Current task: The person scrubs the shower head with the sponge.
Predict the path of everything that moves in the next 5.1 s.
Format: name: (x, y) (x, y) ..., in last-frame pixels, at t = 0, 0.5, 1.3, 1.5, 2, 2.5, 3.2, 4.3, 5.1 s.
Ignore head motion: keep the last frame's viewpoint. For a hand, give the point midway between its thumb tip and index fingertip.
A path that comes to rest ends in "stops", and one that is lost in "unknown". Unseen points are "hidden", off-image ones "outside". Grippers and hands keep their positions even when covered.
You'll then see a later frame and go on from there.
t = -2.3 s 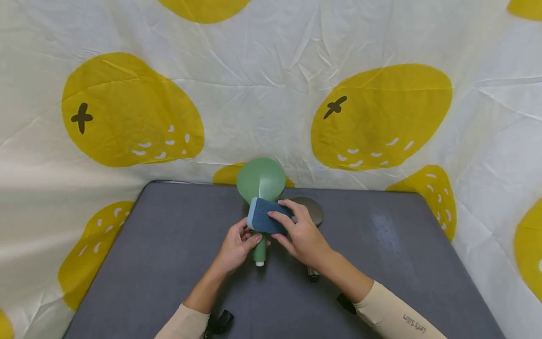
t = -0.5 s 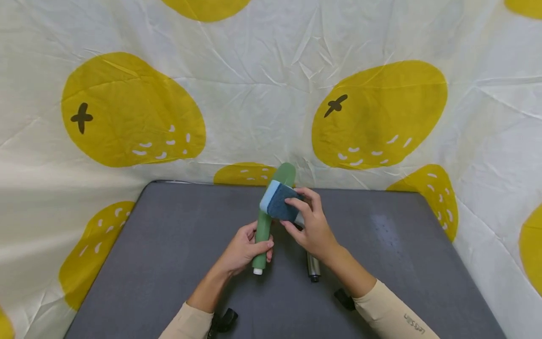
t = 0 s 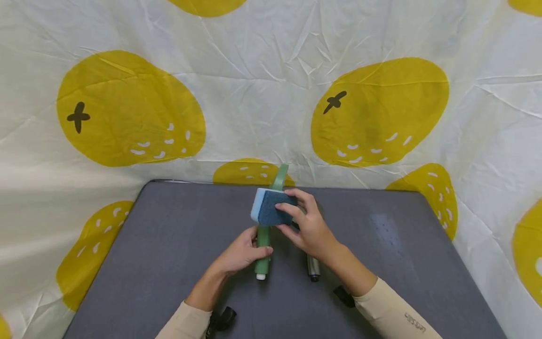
green and white shower head: (270, 209) (277, 208) (280, 209) (281, 207) (280, 203) (281, 208) (279, 209) (274, 195) (273, 204)
blue sponge: (274, 207) (272, 205) (290, 165) (286, 171) (276, 201) (280, 197) (300, 168) (274, 212) (299, 169)
left hand: (279, 239) (282, 233) (279, 227) (279, 227) (279, 226) (282, 236) (283, 238) (279, 231) (279, 231)
right hand: (282, 218) (281, 216) (299, 175) (294, 182) (285, 212) (288, 207) (305, 179) (283, 221) (305, 179)

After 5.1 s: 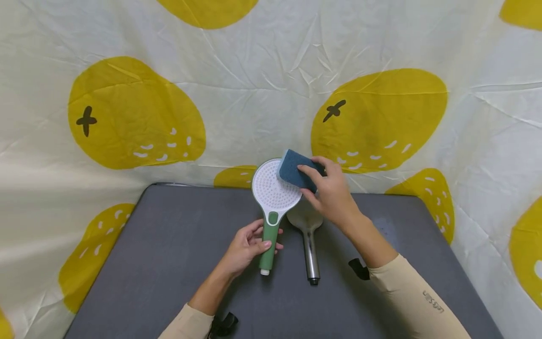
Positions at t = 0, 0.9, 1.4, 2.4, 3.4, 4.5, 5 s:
green and white shower head: (274, 204) (270, 200) (273, 203) (265, 196) (267, 202) (270, 203) (270, 212)
blue sponge: (299, 170) (288, 194) (304, 165) (282, 213) (276, 222) (288, 212) (305, 188)
left hand: (279, 231) (279, 227) (280, 232) (277, 228) (280, 237) (282, 236) (280, 246)
right hand: (305, 180) (294, 204) (311, 175) (289, 223) (285, 228) (298, 221) (315, 196)

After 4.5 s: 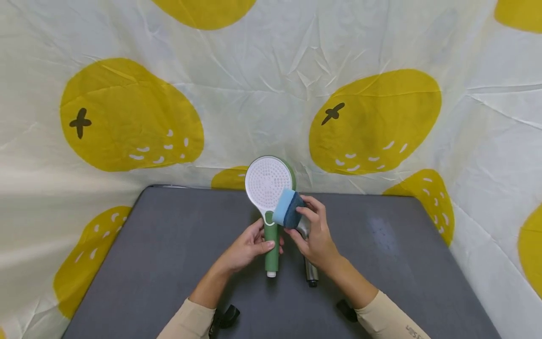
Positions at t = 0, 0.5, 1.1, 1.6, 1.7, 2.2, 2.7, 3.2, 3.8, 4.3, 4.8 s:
green and white shower head: (270, 201) (270, 210) (269, 204) (274, 210) (275, 211) (279, 210) (280, 209) (280, 213) (281, 212) (282, 213) (276, 207)
blue sponge: (289, 209) (305, 184) (308, 194) (312, 181) (310, 179) (318, 190) (320, 187) (303, 195) (321, 192) (312, 191) (281, 207)
left hand: (283, 233) (281, 243) (276, 234) (269, 234) (269, 233) (267, 232) (267, 232) (269, 233) (267, 235) (267, 233) (265, 230)
right hand: (299, 217) (315, 192) (318, 199) (324, 184) (324, 182) (332, 193) (333, 188) (311, 204) (332, 193) (317, 200) (287, 219)

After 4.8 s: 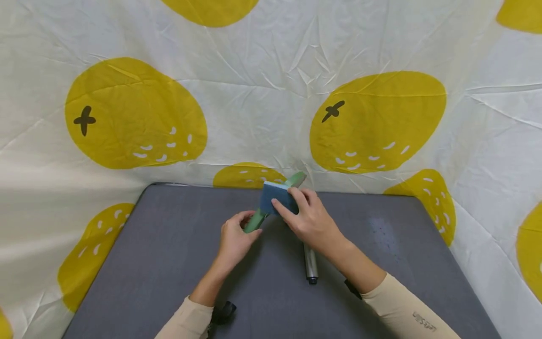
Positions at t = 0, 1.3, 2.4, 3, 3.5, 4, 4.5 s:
green and white shower head: (274, 200) (274, 193) (264, 191) (255, 198) (245, 198) (246, 194) (252, 194)
blue sponge: (279, 199) (276, 190) (309, 195) (321, 203) (318, 208) (318, 209) (316, 213)
left hand: (263, 222) (263, 218) (260, 208) (256, 211) (245, 203) (246, 197) (250, 196)
right hand: (284, 210) (283, 199) (313, 204) (327, 212) (325, 217) (325, 218) (323, 222)

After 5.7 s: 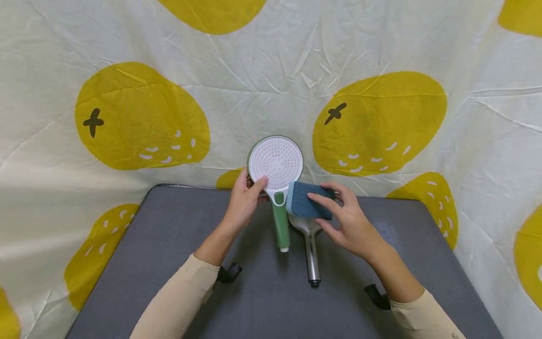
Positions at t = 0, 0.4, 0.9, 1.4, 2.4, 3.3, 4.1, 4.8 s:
green and white shower head: (277, 183) (281, 172) (283, 169) (276, 171) (279, 174) (281, 175) (281, 177) (281, 181)
blue sponge: (310, 201) (303, 188) (298, 202) (293, 237) (289, 233) (298, 200) (303, 225) (304, 188)
left hand: (270, 173) (275, 162) (277, 153) (272, 156) (275, 158) (270, 161) (269, 165) (270, 172)
right hand: (318, 209) (308, 198) (306, 211) (305, 242) (301, 240) (306, 209) (313, 233) (313, 198)

